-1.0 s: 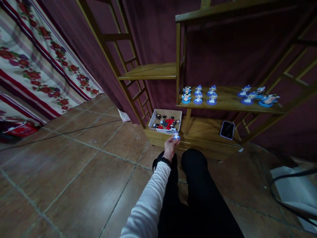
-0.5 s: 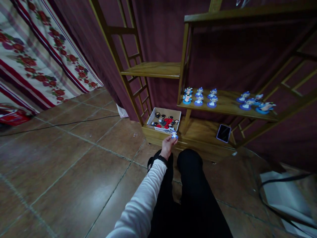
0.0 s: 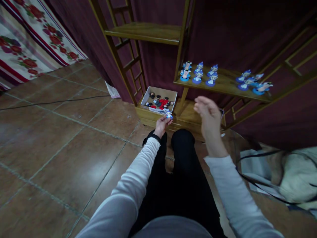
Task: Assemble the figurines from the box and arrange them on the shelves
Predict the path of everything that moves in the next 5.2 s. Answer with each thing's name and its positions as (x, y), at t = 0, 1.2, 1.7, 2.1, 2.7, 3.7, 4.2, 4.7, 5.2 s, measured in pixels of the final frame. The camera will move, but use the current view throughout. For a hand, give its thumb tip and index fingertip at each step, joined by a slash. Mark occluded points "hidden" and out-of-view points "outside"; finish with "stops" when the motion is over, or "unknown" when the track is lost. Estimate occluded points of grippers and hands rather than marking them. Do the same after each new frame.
right hand: (198, 111)/(195, 105) (173, 121)/(171, 119) (172, 122)/(171, 121) (173, 121)/(172, 120) stops

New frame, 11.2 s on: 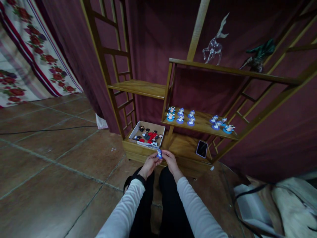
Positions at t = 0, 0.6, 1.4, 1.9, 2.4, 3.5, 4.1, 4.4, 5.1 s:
white figurine on purple base: (159, 153) (160, 152) (160, 154) (161, 153) (159, 153) (162, 154) (165, 152) stops

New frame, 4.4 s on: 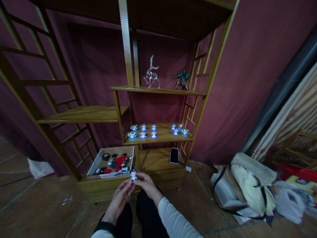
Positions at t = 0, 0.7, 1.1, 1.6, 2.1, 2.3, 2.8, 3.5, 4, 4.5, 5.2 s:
right hand: (134, 182)/(134, 176) (136, 178)/(134, 175) (156, 158)/(153, 156) (173, 132)/(171, 129) (176, 134)/(173, 133) (175, 134)/(173, 132) (183, 130)/(180, 129) (185, 135)/(182, 133) (180, 128)/(178, 124) (182, 130)/(181, 128) (173, 129)/(171, 127)

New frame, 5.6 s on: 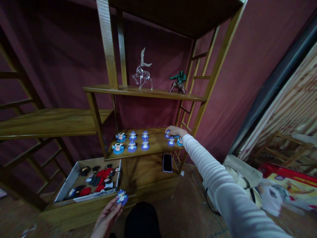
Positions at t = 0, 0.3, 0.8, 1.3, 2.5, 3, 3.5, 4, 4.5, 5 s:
white figurine on purple base: (122, 197) (121, 197) (122, 197) (120, 199) (129, 195) (156, 145) (157, 134) (157, 136) (157, 135) (160, 142)
left hand: (121, 206)/(120, 197) (121, 206)/(119, 197) (121, 206)/(119, 196) (119, 208)/(118, 198) (114, 209)/(118, 198) (112, 209)/(116, 198) (113, 209)/(116, 198) (115, 208)/(119, 198) stops
right hand: (168, 137)/(166, 134) (169, 137)/(165, 134) (168, 137)/(165, 132) (158, 150)/(154, 146) (130, 196)/(126, 189) (158, 146)/(154, 139) (158, 134)/(156, 130) (158, 136)/(155, 134) (159, 136)/(155, 133) (160, 144)/(156, 141)

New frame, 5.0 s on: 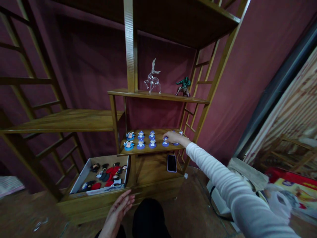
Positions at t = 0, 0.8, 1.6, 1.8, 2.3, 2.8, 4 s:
right hand: (166, 142)/(162, 140) (165, 142)/(162, 140) (165, 146)/(161, 140) (168, 135)/(166, 131) (169, 141)/(165, 136) (166, 147)/(161, 142) (176, 146)/(173, 142)

